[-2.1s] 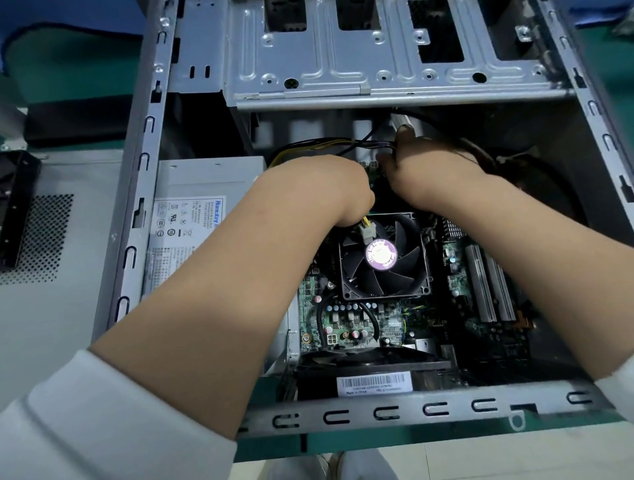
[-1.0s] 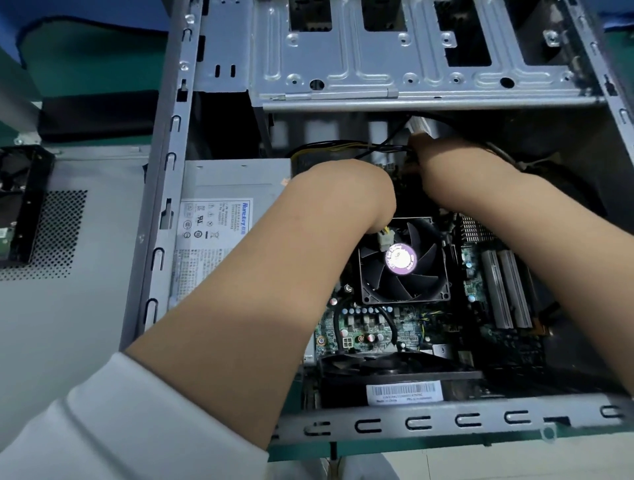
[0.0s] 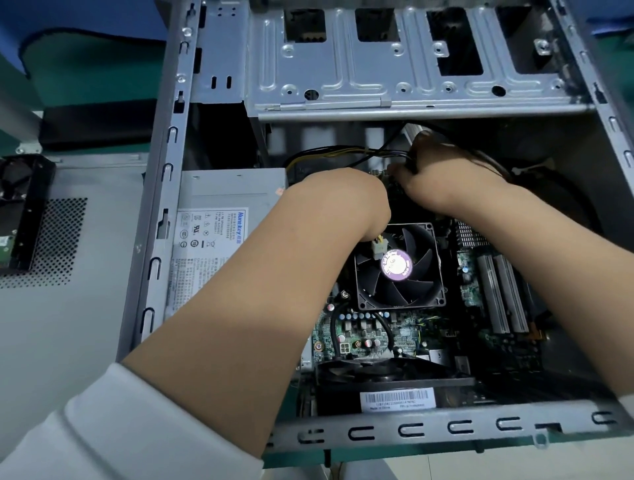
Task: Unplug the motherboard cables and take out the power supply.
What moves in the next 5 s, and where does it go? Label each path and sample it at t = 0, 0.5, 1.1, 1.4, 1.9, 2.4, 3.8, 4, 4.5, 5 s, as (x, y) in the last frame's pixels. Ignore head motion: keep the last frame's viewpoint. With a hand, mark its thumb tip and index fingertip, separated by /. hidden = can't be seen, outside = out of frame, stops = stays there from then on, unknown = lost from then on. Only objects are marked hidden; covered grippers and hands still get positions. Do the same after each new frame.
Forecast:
right hand: (390, 159)/(411, 150) (400, 168)/(408, 150) (429, 173)/(419, 158) (410, 172)/(414, 158) (395, 160)/(419, 139) (424, 171)/(415, 143) (395, 158)/(413, 145) (398, 159)/(410, 150) (398, 162)/(409, 151) (403, 175)/(407, 155)

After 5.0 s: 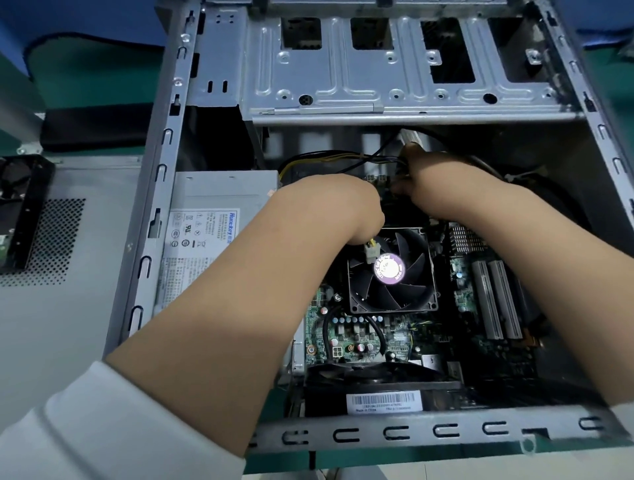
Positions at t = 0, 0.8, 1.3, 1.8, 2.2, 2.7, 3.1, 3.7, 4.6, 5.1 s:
black cable with white tags: (443, 142) (444, 138) (442, 141) (443, 143) (443, 141) (442, 141) (443, 140) (442, 141) (451, 174) (461, 176)
left hand: (372, 201)/(358, 215) (368, 203)/(359, 205) (369, 206)/(358, 212) (372, 205)/(359, 211) (372, 203)/(358, 210) (369, 204)/(357, 208) (368, 203)/(359, 203) (369, 202)/(359, 198) (388, 209)/(376, 198) (405, 180)/(391, 181)
right hand: (399, 180)/(403, 160) (417, 174)/(406, 161) (387, 168)/(409, 161) (396, 167)/(408, 157) (392, 170)/(409, 148) (402, 179)/(407, 157) (409, 180)/(409, 165) (389, 164)/(413, 147) (453, 196)/(452, 178) (473, 182)/(473, 187)

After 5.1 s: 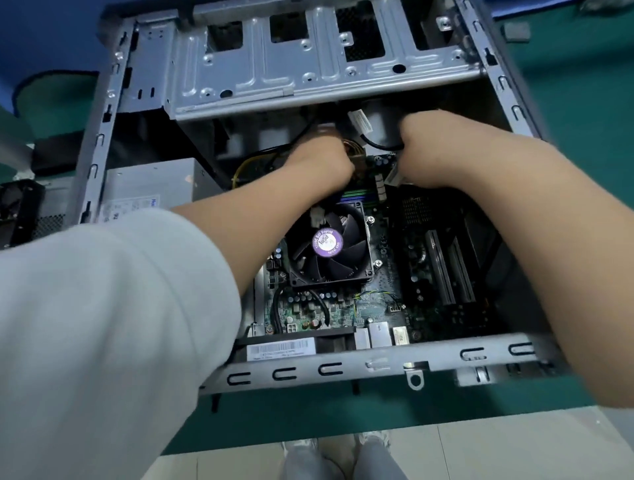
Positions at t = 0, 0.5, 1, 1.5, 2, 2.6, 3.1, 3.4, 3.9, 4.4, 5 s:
black cable with white tags: (394, 148) (384, 146) (383, 146) (384, 146) (386, 148) (386, 149) (384, 149) (380, 148) (370, 145) (374, 122) (389, 118)
left hand: (354, 161)/(342, 164) (339, 153)/(344, 135) (353, 143)/(356, 139) (353, 149)/(361, 141) (361, 154)/(356, 142) (347, 156)/(357, 141) (358, 162)/(351, 142) (365, 164)/(344, 149) (342, 153)/(335, 137) (332, 157)/(318, 133) (339, 154)/(323, 159)
right hand: (407, 152)/(405, 157) (380, 153)/(384, 150) (390, 145)/(391, 154) (388, 141)/(392, 150) (387, 143)/(392, 151) (396, 144)/(393, 155) (394, 150)/(391, 159) (382, 149)/(387, 160) (390, 167)/(385, 151) (369, 152)/(360, 143) (364, 156)/(353, 146)

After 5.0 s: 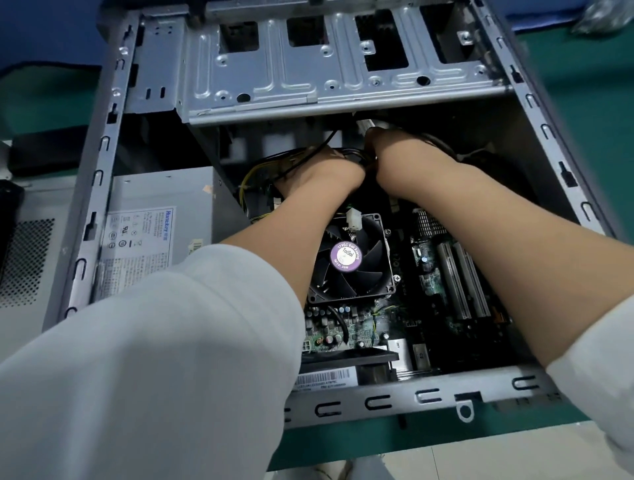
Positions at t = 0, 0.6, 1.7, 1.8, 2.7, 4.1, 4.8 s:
left hand: (347, 162)/(328, 167) (347, 171)/(330, 174) (347, 159)/(333, 171) (344, 163)/(333, 169) (343, 175)/(333, 175) (338, 180)/(339, 181) (352, 166)/(340, 161)
right hand: (374, 166)/(363, 155) (341, 158)/(364, 159) (347, 144)/(375, 157) (344, 146)/(374, 158) (377, 163)/(368, 149) (371, 167)/(358, 159) (371, 164)/(364, 152)

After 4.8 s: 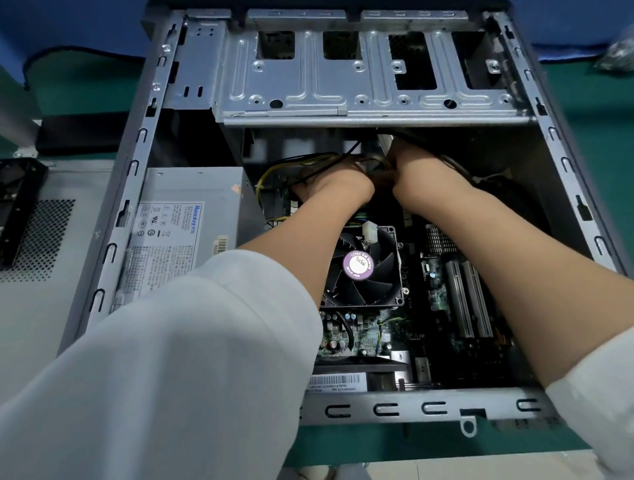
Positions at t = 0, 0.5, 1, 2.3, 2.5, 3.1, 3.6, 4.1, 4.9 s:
grey metal power supply: (188, 226) (188, 226) (188, 226) (188, 226) (188, 226) (217, 245) (226, 238) (256, 243) (260, 233)
black cable with white tags: (414, 141) (429, 156) stops
left hand: (368, 177)/(357, 171) (360, 195)/(357, 193) (267, 322)/(279, 272) (194, 320)/(226, 222) (210, 317)/(222, 214) (144, 159)/(160, 161) (164, 165)/(148, 139) (193, 170)/(159, 153) (146, 152)/(144, 157)
right hand: (388, 177)/(382, 165) (379, 183)/(374, 181) (362, 273)/(359, 286) (367, 274)/(351, 278) (362, 278)/(342, 277) (164, 155)/(184, 136) (184, 160)/(200, 145) (240, 154)/(256, 142) (185, 224)/(292, 138)

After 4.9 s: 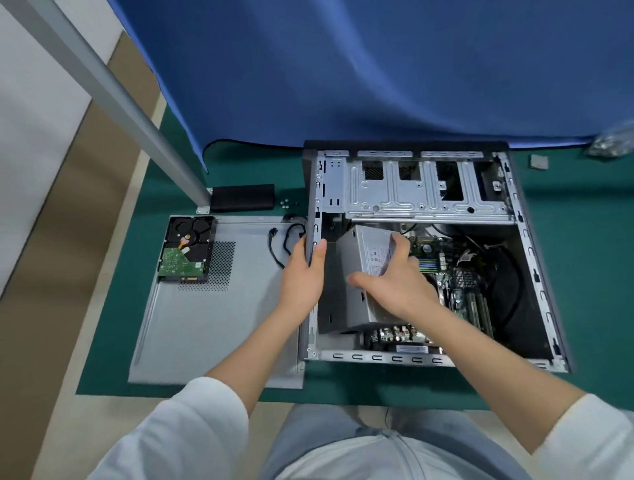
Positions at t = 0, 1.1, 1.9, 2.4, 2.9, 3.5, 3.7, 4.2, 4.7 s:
grey metal power supply: (369, 277) (461, 271) (462, 265) (455, 274) (454, 274) (452, 276) (452, 277) (454, 279) (441, 276)
yellow and black power cable bundle: hidden (372, 266) (363, 269) (363, 284) (358, 287) (345, 298) (349, 307) (360, 261) (392, 236)
left hand: (322, 239)/(304, 232) (355, 266)/(356, 253) (394, 268)/(389, 276) (373, 283)/(378, 286) (354, 280)/(357, 282) (336, 296)/(347, 296) (344, 304)/(357, 306) (391, 257)/(394, 266) (414, 234)/(384, 249)
right hand: (348, 277)/(387, 231) (483, 294)/(435, 222) (477, 283)/(422, 219) (470, 292)/(419, 231) (465, 294)/(420, 230) (462, 294)/(416, 229) (463, 295)/(417, 230) (465, 299)/(418, 230) (432, 310)/(408, 231)

